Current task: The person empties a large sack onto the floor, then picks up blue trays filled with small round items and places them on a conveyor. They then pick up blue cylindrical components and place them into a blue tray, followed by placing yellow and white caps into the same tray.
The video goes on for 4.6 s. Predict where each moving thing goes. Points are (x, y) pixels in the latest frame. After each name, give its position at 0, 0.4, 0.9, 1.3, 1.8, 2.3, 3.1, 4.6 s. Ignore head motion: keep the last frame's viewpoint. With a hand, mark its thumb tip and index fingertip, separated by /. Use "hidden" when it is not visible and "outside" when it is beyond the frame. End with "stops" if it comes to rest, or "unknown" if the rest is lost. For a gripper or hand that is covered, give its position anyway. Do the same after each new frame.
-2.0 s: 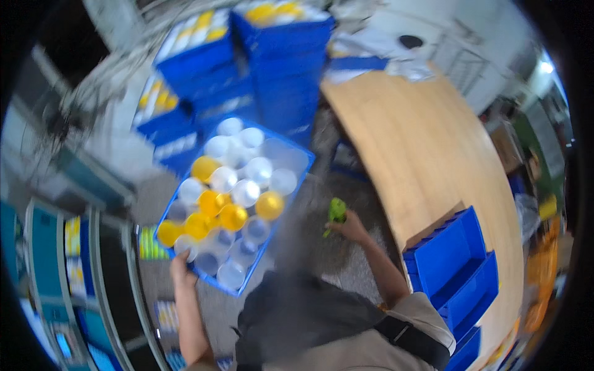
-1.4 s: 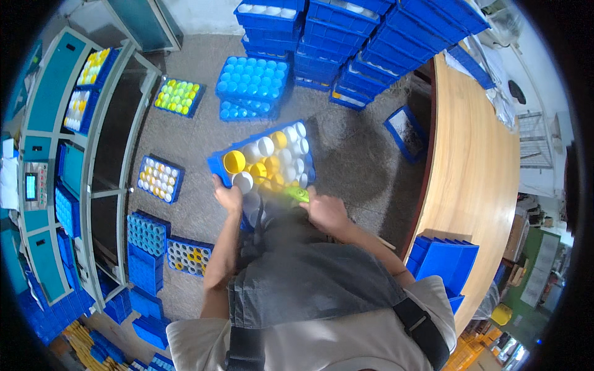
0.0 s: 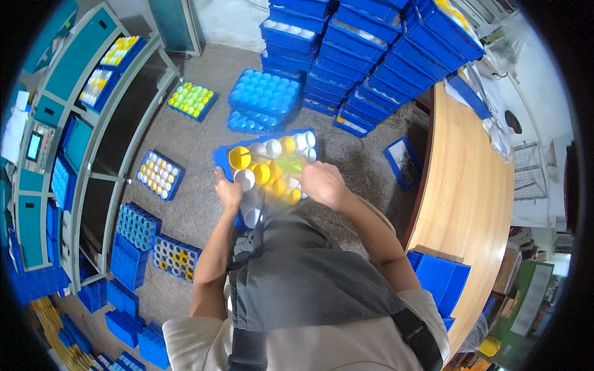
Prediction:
blue tray of white and yellow cups: (268, 174) (264, 174) (260, 171) (260, 173) (251, 176) (243, 177) (241, 178) (177, 184)
green air blow gun with hose: (292, 164) (287, 187) (309, 185) (338, 168) (336, 182) (299, 202) (284, 196) (446, 184)
left hand: (234, 180)/(217, 169) (229, 176)/(216, 169) (223, 182)/(210, 176) (217, 189)/(211, 188) (211, 194)/(206, 195) (209, 189)/(202, 192) (210, 198)/(194, 196) (171, 231)/(171, 230)
right hand: (295, 176)/(305, 166) (296, 198)/(303, 183) (313, 195)/(324, 188) (339, 177)/(348, 173) (340, 189)/(349, 184) (304, 210)/(311, 198) (291, 206)/(300, 195) (449, 186)/(456, 190)

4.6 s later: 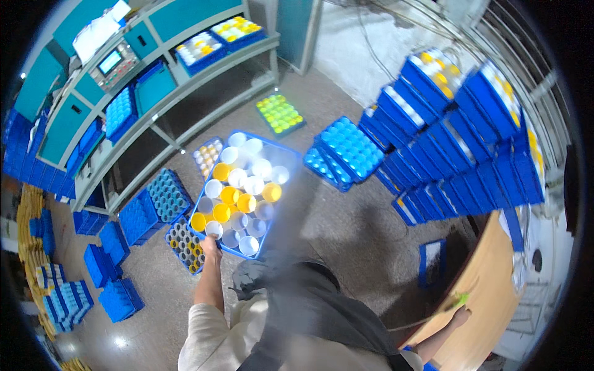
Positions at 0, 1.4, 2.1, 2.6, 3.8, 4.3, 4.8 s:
blue tray of white and yellow cups: (241, 193) (149, 83) (150, 75) stops
bunch of cups holding lime-green pieces: (239, 32) (239, 32) (239, 32) (239, 32) (239, 29) (240, 34) (261, 39)
left hand: (215, 233)/(214, 231) (158, 93)/(152, 105) (125, 80)/(115, 84) (119, 85)/(111, 90) (235, 37)/(230, 30) (238, 38)/(234, 33) (259, 49)/(257, 41)
right hand: (463, 303)/(466, 308) (278, 68)/(279, 69) (272, 71)/(273, 74) (257, 61)/(258, 62) (255, 37)/(251, 33) (251, 35)/(244, 30) (276, 43)/(271, 36)

